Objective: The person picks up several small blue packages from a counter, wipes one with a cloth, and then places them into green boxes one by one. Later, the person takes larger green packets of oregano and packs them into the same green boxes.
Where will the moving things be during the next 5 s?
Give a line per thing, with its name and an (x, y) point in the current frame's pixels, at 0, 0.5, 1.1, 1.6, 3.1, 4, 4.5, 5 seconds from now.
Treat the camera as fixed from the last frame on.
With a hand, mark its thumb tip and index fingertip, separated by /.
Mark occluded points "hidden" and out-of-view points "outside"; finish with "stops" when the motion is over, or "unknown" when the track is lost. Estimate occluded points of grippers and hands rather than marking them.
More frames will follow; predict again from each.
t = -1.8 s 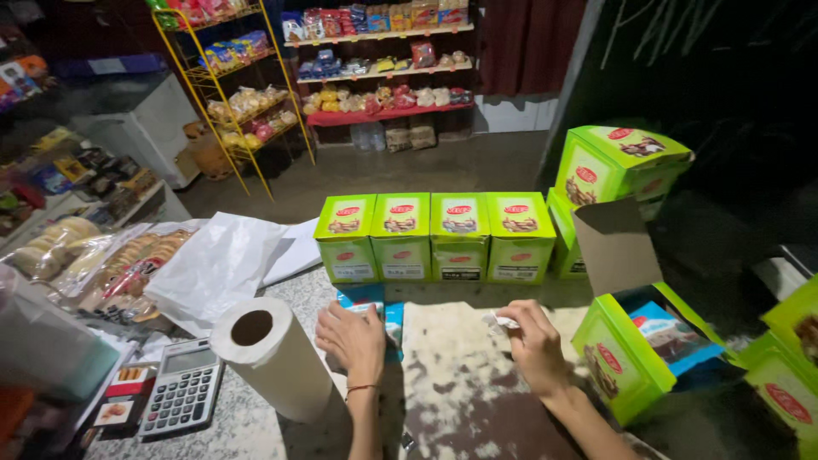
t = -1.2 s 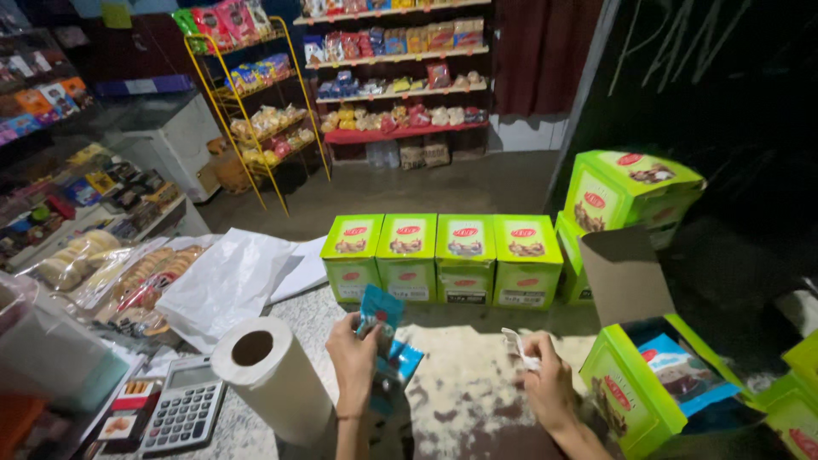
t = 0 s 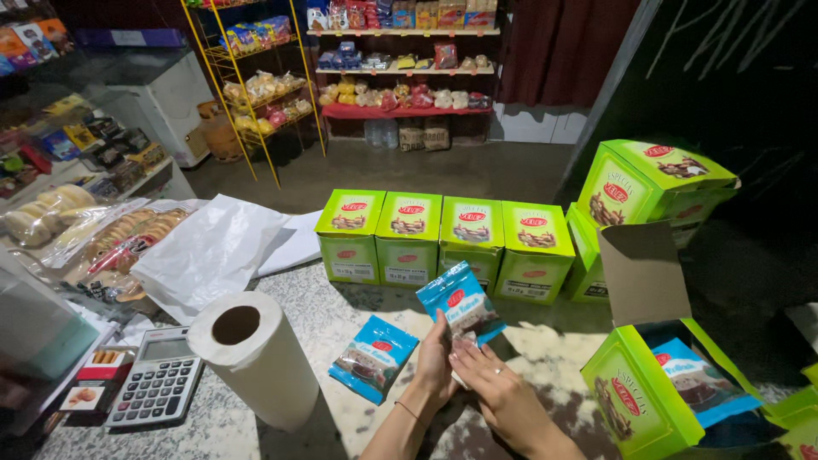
small blue packet: (460, 308) (467, 310) (475, 319) (487, 321) (500, 340) (504, 323) (486, 326) (482, 318)
white wiping tissue: (463, 348) (465, 348) (512, 322) (483, 326) (526, 310) (529, 372) (527, 365) (471, 339)
left hand: (442, 308)/(478, 308) (447, 310)/(479, 319) (461, 313)/(476, 311) (449, 310)/(489, 315) (490, 328)/(505, 342) (496, 333)/(490, 307) (487, 325)/(496, 330) (454, 307)/(505, 339)
right hand: (484, 389)/(448, 357) (471, 390)/(450, 359) (540, 349)/(518, 316) (455, 385)/(466, 330) (485, 368)/(518, 305) (515, 345)/(520, 336) (508, 350)/(512, 342) (472, 379)/(455, 339)

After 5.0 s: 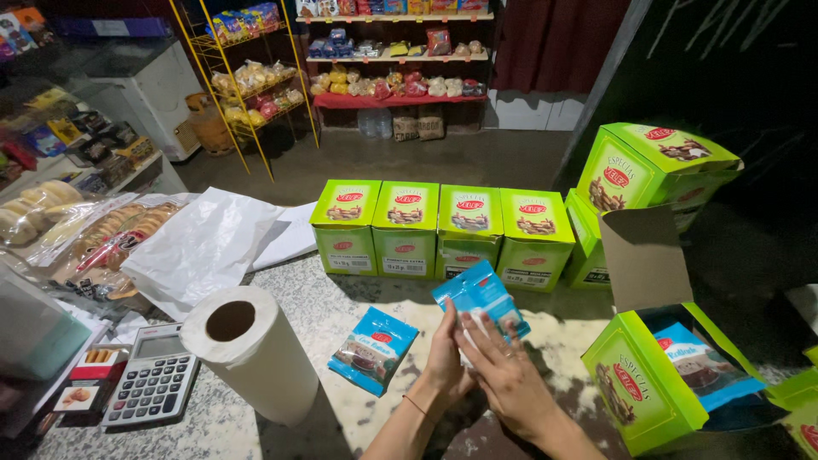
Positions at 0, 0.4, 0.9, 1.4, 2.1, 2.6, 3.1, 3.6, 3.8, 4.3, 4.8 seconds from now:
small blue packet: (481, 307) (479, 313) (480, 312) (508, 331) (483, 318) (504, 303) (757, 350) (689, 369) (688, 365) (703, 366) (703, 366)
small blue packet: (372, 350) (372, 350) (372, 350) (372, 350) (372, 350) (372, 350) (372, 350) (372, 350) (372, 350) (382, 343) (449, 350)
white wiping tissue: (470, 328) (498, 316) (484, 326) (481, 327) (494, 329) (532, 339) outside (722, 372) (719, 373) (780, 370) (547, 353)
left hand: (452, 297)/(505, 328) (458, 297)/(505, 294) (447, 298)/(475, 302) (453, 315)/(497, 305) (463, 307)/(503, 302) (471, 316)/(471, 281) (472, 320)/(478, 294) (474, 321)/(480, 301) (453, 311)/(447, 296) (405, 345)/(360, 325) (454, 336)/(433, 334)
right hand: (471, 368)/(454, 329) (473, 369)/(493, 302) (463, 374)/(481, 309) (458, 391)/(470, 315) (471, 365)/(498, 306) (532, 346)/(530, 314) outside/(810, 349) (759, 397)/(707, 359) (772, 393)/(705, 351) (798, 382)/(780, 345) (590, 387)/(559, 350)

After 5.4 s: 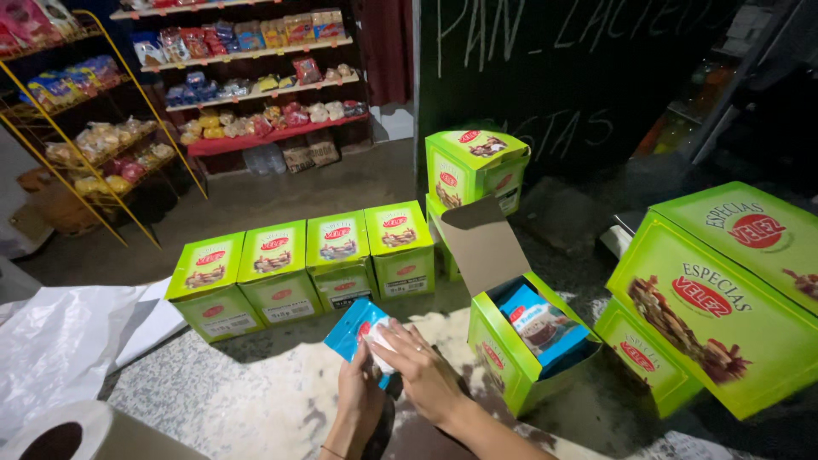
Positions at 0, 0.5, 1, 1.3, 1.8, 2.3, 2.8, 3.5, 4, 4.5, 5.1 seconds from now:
small blue packet: (363, 339) (360, 333) (351, 336) (350, 336) (384, 336) (386, 346) (378, 342) (377, 340) (378, 349) (356, 340) (355, 340)
white wiping tissue: (380, 346) (366, 366) (357, 369) (368, 348) (364, 343) (397, 325) (422, 344) (365, 371) (386, 343) (356, 399) (398, 341)
left hand: (363, 340)/(366, 355) (334, 335)/(373, 329) (326, 337)/(375, 327) (327, 333)/(375, 317) (339, 342)/(390, 323) (379, 339)/(403, 331) (358, 335)/(347, 325) (321, 344)/(385, 337) (366, 341)/(399, 319) (317, 334)/(366, 321) (351, 334)/(366, 323)
right hand: (416, 364)/(370, 338) (396, 383)/(352, 363) (366, 404)/(344, 373) (361, 404)/(365, 334) (358, 421)/(353, 346) (380, 374)/(398, 305) (401, 357)/(407, 334) (376, 406)/(349, 361) (375, 390)/(389, 314) (354, 445)/(341, 373) (409, 356)/(395, 318)

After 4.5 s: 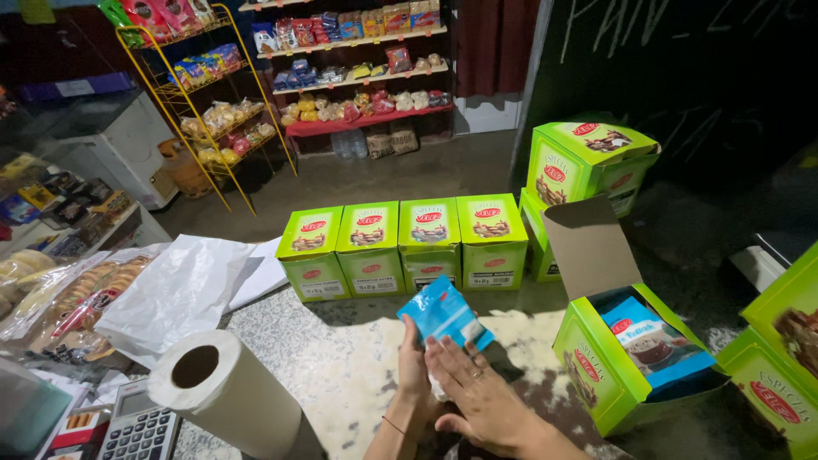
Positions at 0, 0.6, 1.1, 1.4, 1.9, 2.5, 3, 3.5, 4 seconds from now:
small blue packet: (445, 323) (442, 324) (666, 292) (709, 306) (668, 354) (664, 337) hidden hidden hidden
white wiping tissue: (437, 381) (483, 332) (558, 352) (616, 367) (748, 402) (731, 404) (781, 419) (754, 420) (670, 345)
small green spice box: (631, 362) (631, 362) (631, 362) (631, 362) (648, 365) (657, 362) (661, 358) (659, 355) (635, 354)
left hand: (407, 311)/(454, 307) (439, 316)/(453, 309) (643, 290)/(661, 293) (735, 354)/(693, 319) (684, 375)/(658, 346) (621, 242)/(533, 218) (720, 397)/(718, 369) (674, 413)/(681, 386) (650, 422)/(611, 337)
right hand: (430, 424)/(427, 353) (492, 350)/(483, 309) unknown

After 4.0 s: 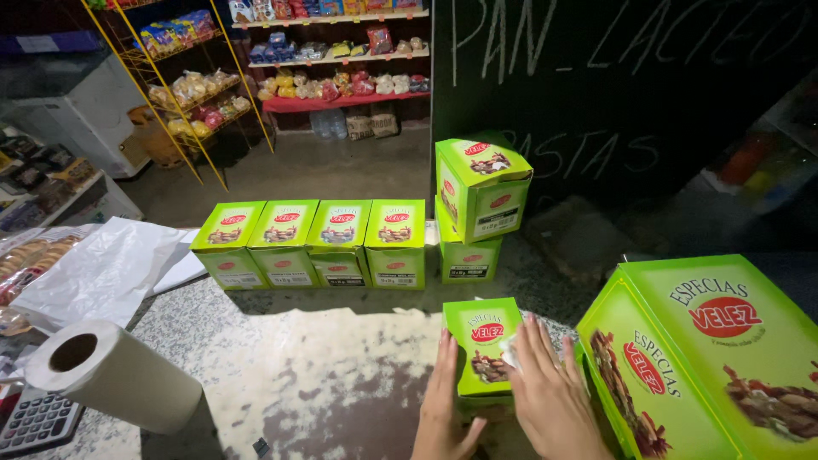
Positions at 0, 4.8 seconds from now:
white wiping tissue: (510, 350) outside
small green spice box: (486, 355) (569, 299)
large green spice box: (706, 358) (465, 378)
left hand: (482, 414)/(453, 341) (406, 323)/(416, 294)

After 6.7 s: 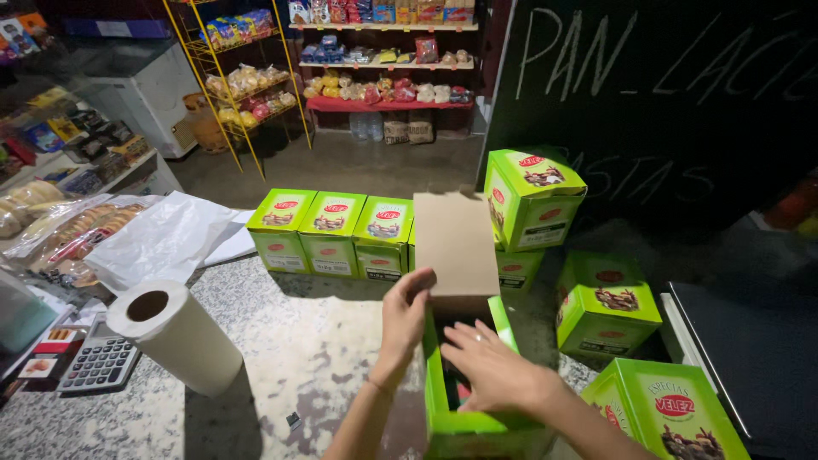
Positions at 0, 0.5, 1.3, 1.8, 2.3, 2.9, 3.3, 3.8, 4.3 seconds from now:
large green spice box: (483, 381) (481, 368) (472, 342) stops
green oregano packet: (460, 381) (460, 346) (480, 254) (440, 258) (427, 268) (385, 254) (344, 298) (332, 319) (319, 315)
left hand: (425, 294)/(432, 271) (433, 281)/(433, 263) (449, 301)/(453, 258) (432, 289)/(423, 287) (405, 286)/(404, 281) (372, 278)/(366, 254) (319, 305)/(325, 292) (313, 325)/(311, 309) (371, 293)/(373, 276)
right hand: (464, 413)/(445, 352) (470, 359)/(457, 345) (520, 248)/(526, 209) (458, 309)/(461, 283) (465, 295)/(465, 278) (473, 301)/(474, 274) (462, 378)/(455, 352) (453, 387)/(440, 370) (470, 333)/(464, 331)

